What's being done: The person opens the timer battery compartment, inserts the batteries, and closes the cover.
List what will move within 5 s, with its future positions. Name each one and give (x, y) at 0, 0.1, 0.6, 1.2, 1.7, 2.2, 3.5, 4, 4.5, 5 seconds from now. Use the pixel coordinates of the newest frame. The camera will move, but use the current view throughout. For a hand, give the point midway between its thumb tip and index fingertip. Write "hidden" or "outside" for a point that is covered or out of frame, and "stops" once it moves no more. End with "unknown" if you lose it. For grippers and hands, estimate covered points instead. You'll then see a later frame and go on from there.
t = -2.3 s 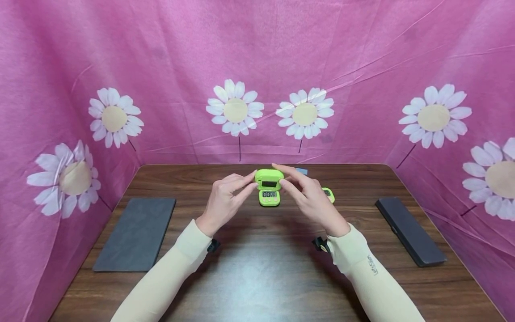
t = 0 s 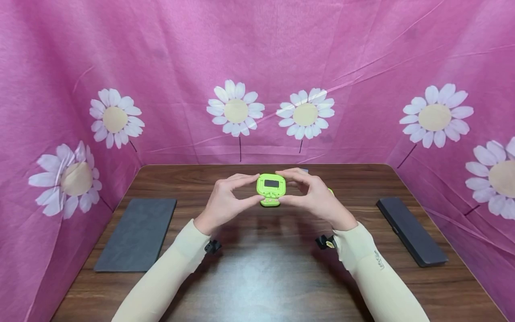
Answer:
lime green digital timer: (271, 186) (272, 187) (270, 180) (263, 176) (264, 182) (266, 185) (264, 186) (264, 185) (260, 182) (259, 181)
lime green battery cover: (274, 177) (274, 178) (278, 173) (271, 173) (273, 180) (275, 184) (273, 184) (274, 183) (286, 230) (287, 243)
left hand: (267, 189) (267, 190) (262, 181) (261, 179) (263, 185) (265, 187) (265, 188) (264, 187) (261, 184) (260, 183)
right hand: (283, 187) (285, 188) (283, 183) (275, 183) (277, 185) (277, 189) (278, 182) (278, 179) (300, 216) (304, 232)

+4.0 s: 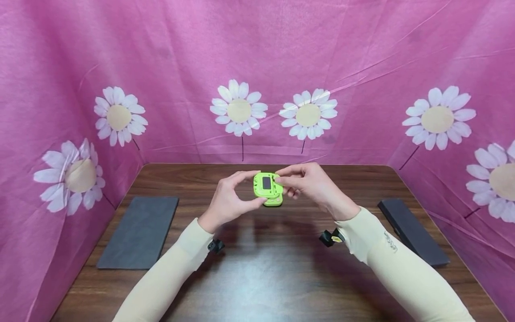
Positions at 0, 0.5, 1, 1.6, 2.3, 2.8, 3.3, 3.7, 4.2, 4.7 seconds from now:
lime green digital timer: (267, 185) (263, 181) (262, 180) (242, 174) (193, 154) (189, 153) (194, 154) (215, 161) (247, 181) (251, 184)
lime green battery cover: (277, 182) (288, 230) (289, 242) stops
small black battery: hidden hidden hidden (234, 200) (234, 200) (233, 199) (234, 197) (243, 190) (265, 182) (263, 183)
left hand: (267, 187) (264, 184) (263, 183) (242, 177) (192, 155) (187, 154) (192, 155) (215, 164) (248, 182) (252, 186)
right hand: (281, 179) (302, 215) (306, 231) (291, 228) (246, 198) (236, 199) (236, 200) (245, 192) (268, 183) (267, 186)

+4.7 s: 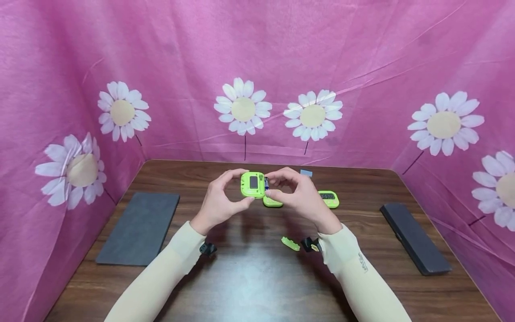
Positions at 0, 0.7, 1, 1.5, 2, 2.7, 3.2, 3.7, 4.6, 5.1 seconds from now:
lime green battery cover: (291, 243) (291, 243) (291, 243) (291, 243) (291, 243) (291, 243) (291, 244) (293, 240) (301, 237) (303, 236)
right hand: (270, 187) (267, 187) (268, 184) (270, 185) (271, 184) (288, 234) (294, 249) (297, 245) (304, 241) (306, 242)

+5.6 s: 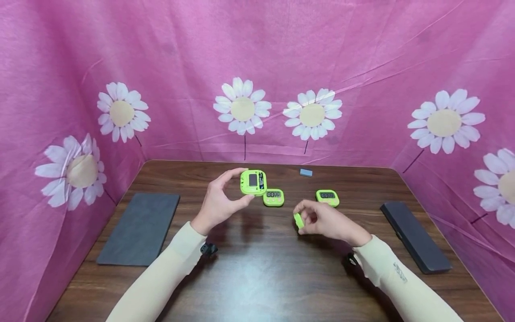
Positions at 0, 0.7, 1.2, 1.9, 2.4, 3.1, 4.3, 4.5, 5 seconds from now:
lime green battery cover: (299, 221) (269, 181) (264, 180) (263, 182) (264, 182) (263, 177) hidden hidden hidden
right hand: (302, 226) (272, 182) (268, 181) (270, 176) (270, 177) (268, 186) (270, 182) (272, 180) (275, 183)

